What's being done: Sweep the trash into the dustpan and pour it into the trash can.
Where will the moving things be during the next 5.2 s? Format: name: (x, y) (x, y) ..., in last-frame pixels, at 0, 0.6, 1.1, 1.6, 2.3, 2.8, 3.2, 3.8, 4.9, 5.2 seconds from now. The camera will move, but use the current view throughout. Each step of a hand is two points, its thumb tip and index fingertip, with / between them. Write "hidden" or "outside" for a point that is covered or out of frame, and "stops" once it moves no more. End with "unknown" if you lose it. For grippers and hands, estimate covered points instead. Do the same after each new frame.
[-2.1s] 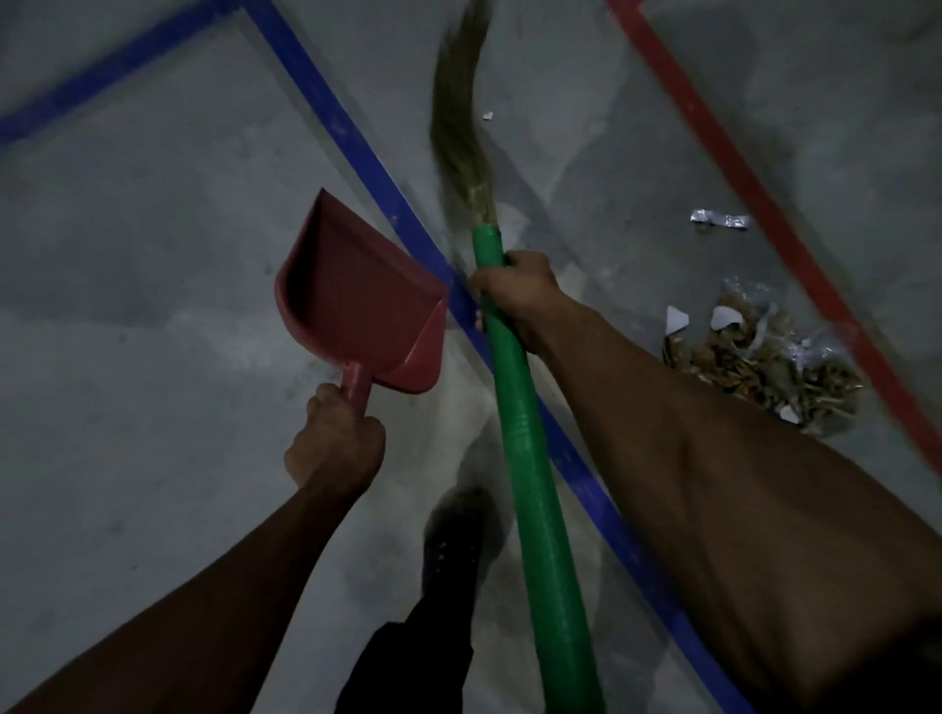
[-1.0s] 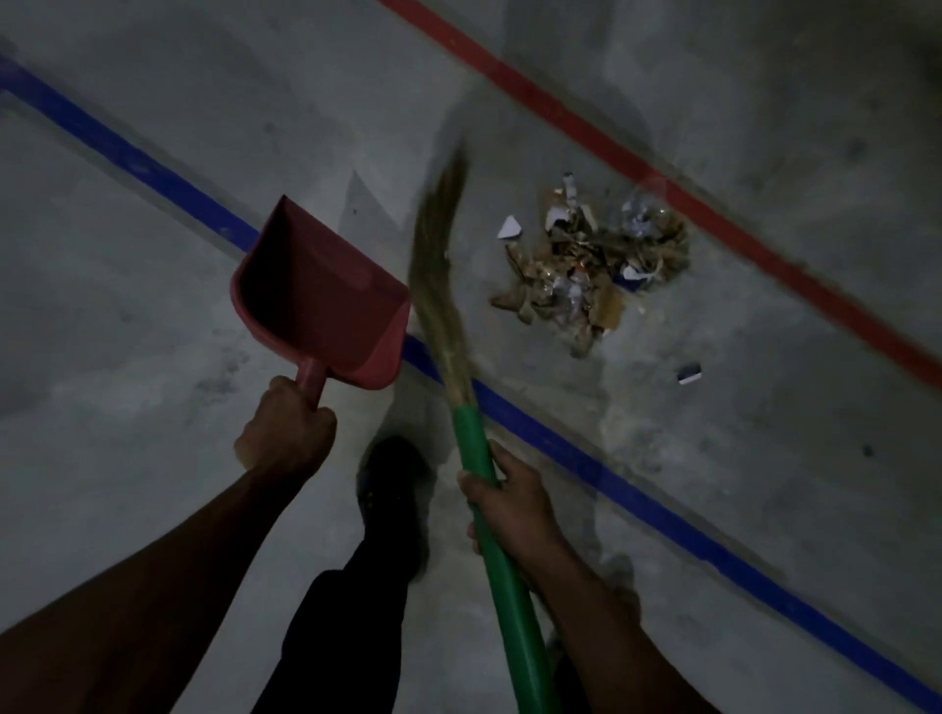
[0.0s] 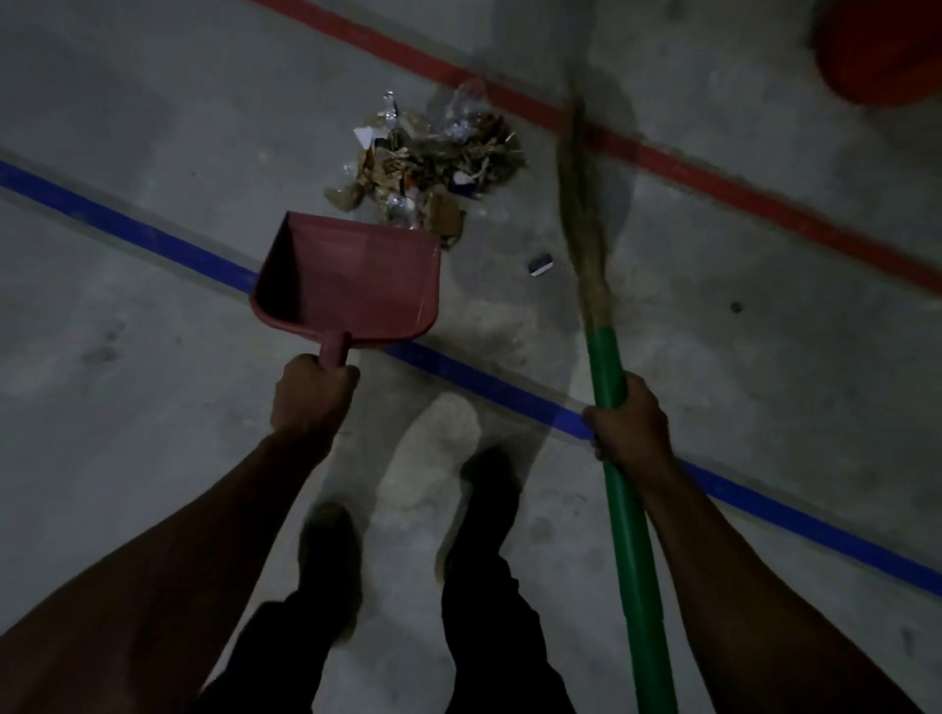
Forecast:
red plastic dustpan: (349, 281) (365, 301) (436, 278) (429, 283) (404, 185) (413, 123) (458, 136) (562, 231) (490, 264) (485, 266)
grass broom with green handle: (606, 368) (500, 374) (705, 409) (599, 369) (640, 172) (618, 104) (620, 67) (620, 56) (528, 132) (544, 174)
pile of cardboard and plastic scraps: (424, 166) (424, 166) (424, 166) (424, 166) (424, 166) (438, 122) (430, 114) (482, 101) (486, 202) (500, 237)
left hand: (355, 375)/(343, 383) (357, 404)/(338, 393) (429, 364)/(407, 367) (428, 371)/(406, 371) (430, 272)/(412, 279) (456, 198)/(441, 213) (506, 204)/(499, 216) (623, 272)/(625, 281) (504, 301)/(497, 312) (496, 301)/(485, 305)
right hand: (586, 412)/(603, 381) (478, 400)/(491, 377) (666, 426)/(692, 406) (579, 385)/(594, 362) (630, 204)/(627, 179) (652, 138)/(635, 91) (650, 87)/(617, 57) (659, 81)/(630, 55) (565, 135)/(529, 119) (578, 169)/(540, 154)

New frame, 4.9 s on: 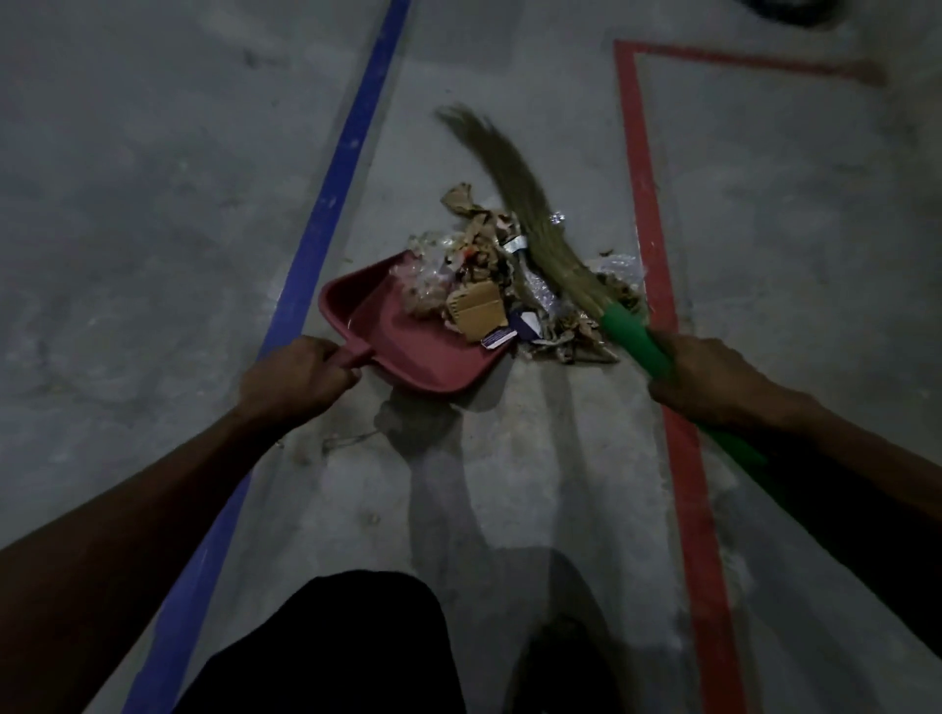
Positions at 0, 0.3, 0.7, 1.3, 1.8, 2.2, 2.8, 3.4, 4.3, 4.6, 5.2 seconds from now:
red plastic dustpan: (417, 331) (415, 330) (421, 342) (469, 376) (487, 373) (457, 361) (316, 375) (353, 342) (374, 358) (379, 356) (387, 174)
grass broom with green handle: (626, 330) (580, 368) (635, 370) (701, 433) (634, 465) (671, 408) (580, 336) (500, 379) (558, 397) (549, 421) (730, 337)
pile of cardboard and plastic scraps: (497, 287) (447, 310) (467, 321) (505, 354) (488, 348) (463, 339) (326, 354) (354, 329) (384, 339) (377, 345) (379, 153)
left hand: (361, 364)/(350, 369) (364, 359)/(359, 353) (356, 371)/(352, 363) (397, 406)/(393, 396) (450, 399)/(418, 413) (402, 408)/(379, 425) (248, 431)/(223, 447) (296, 385)/(264, 385) (306, 400)/(283, 397) (319, 402)/(288, 394) (266, 322)/(224, 336)
right hand: (651, 383)/(644, 327) (612, 419)/(604, 351) (662, 441)/(661, 369) (711, 501)/(724, 436) (650, 546)/(665, 470) (682, 488)/(702, 414) (582, 379)/(592, 342) (521, 432)/(517, 370) (575, 453)/(579, 387) (579, 485)/(574, 411) (837, 480)/(789, 314)

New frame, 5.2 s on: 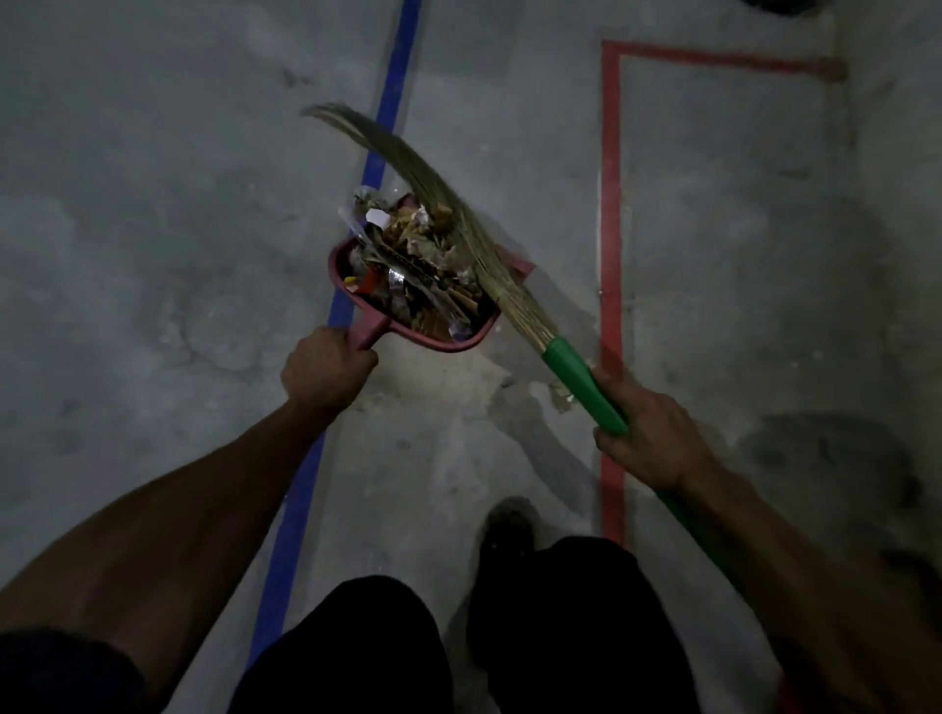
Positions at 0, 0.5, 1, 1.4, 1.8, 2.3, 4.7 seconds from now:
red plastic dustpan: (419, 283) (321, 193) hidden hidden hidden outside hidden
grass broom with green handle: (568, 368) outside hidden hidden hidden hidden hidden
pile of cardboard and plastic scraps: (415, 268) (383, 265) (578, 454) outside outside outside outside
left hand: (367, 355)/(353, 365) outside unknown

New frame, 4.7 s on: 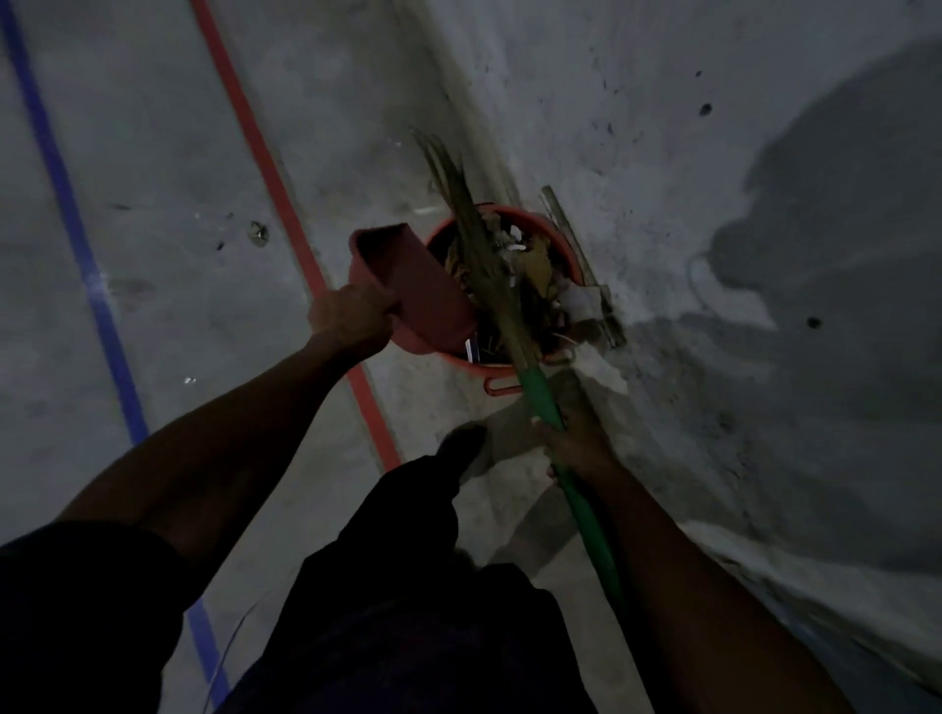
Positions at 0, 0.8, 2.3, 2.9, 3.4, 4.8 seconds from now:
red plastic dustpan: (411, 290) (141, 519) outside outside outside (66, 251)
grass broom with green handle: (537, 392) (437, 557) outside outside (106, 286) (154, 231)
left hand: (385, 309)/(382, 303) (173, 646)/(163, 648) outside outside (3, 295)/outside (63, 283)/(53, 299)
right hand: (533, 419)/(538, 416) (440, 607)/(442, 589) outside outside (95, 303)/(100, 310) (146, 252)/(163, 228)

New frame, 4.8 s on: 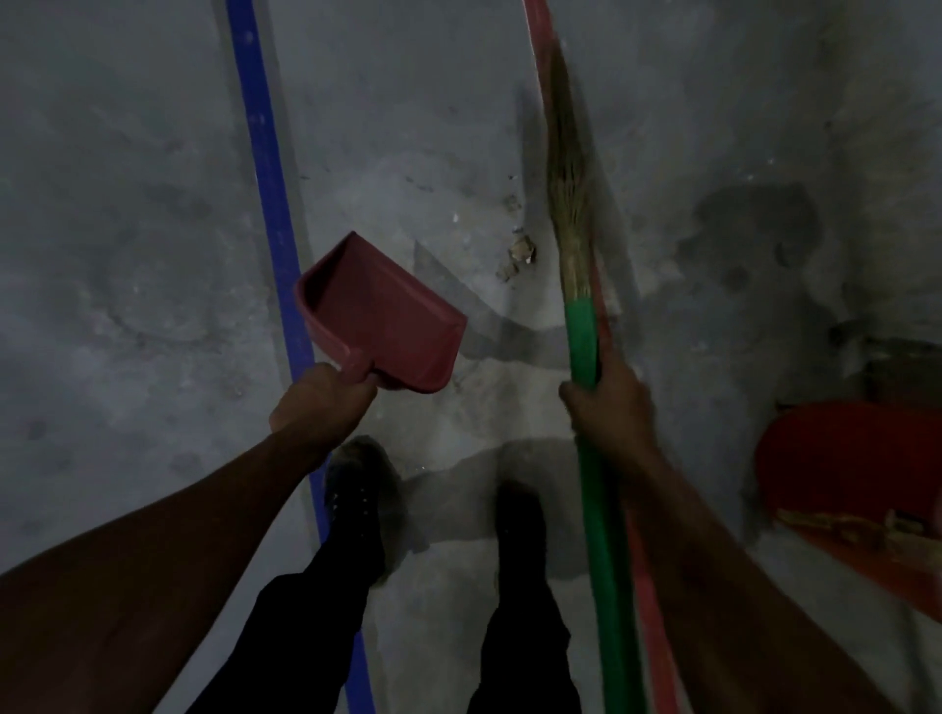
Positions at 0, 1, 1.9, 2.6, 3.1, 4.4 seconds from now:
red plastic dustpan: (381, 317) (492, 348) (467, 345) (446, 365) (442, 371) (403, 423)
grass broom with green handle: (583, 339) (655, 337) (617, 341) (620, 408) (568, 486) (541, 488)
small crumpled cardboard scrap: (521, 250) (521, 250) (521, 250) (459, 354) (435, 374) (404, 434)
left hand: (374, 378)/(349, 404) (488, 398)/(477, 422) (449, 404)/(434, 404) (420, 425)/(401, 424) (420, 428)/(403, 428) (388, 489)/(363, 492)
right hand: (568, 380)/(590, 333) (653, 369)/(652, 347) (617, 367)/(614, 332) (620, 442)/(612, 406) (588, 534)/(576, 484) (560, 529)/(543, 500)

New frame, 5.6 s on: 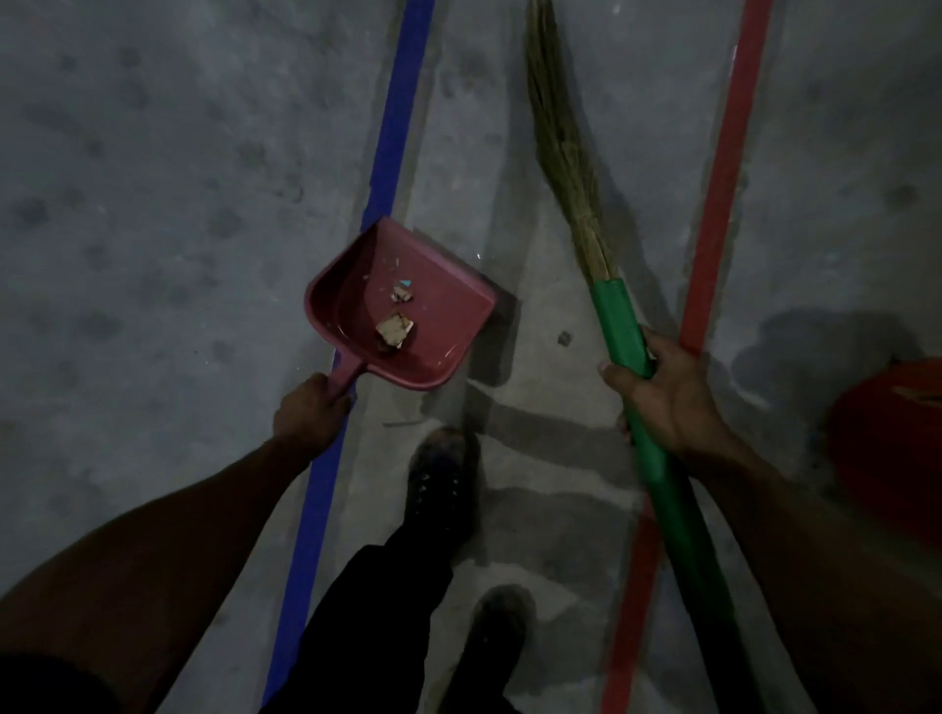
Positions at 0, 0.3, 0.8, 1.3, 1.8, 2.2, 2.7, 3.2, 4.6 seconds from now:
red plastic dustpan: (400, 306) (405, 342) (400, 335) (392, 340) (426, 364) (480, 368) (485, 363) (514, 444) hidden
grass broom with green handle: (620, 324) (594, 361) (540, 477) (512, 479) (618, 495) (599, 523) (580, 562) outside hidden
small crumpled cardboard scrap: (395, 330) (399, 369) (400, 361) (392, 367) (415, 393) (466, 391) (480, 384) (497, 485) hidden
left hand: (351, 395)/(331, 400) (361, 417)/(340, 423) (363, 407)/(340, 414) (353, 414)/(330, 418) (368, 431)/(351, 422) (414, 423)/(396, 412) (426, 418)/(408, 413) (409, 567)/(395, 559) unknown
right hand: (603, 362)/(613, 334) (583, 391)/(591, 369) (546, 548)/(557, 484) (523, 527)/(520, 474) (607, 552)/(617, 509) (583, 571)/(591, 544) (562, 635)/(583, 582) outside unknown

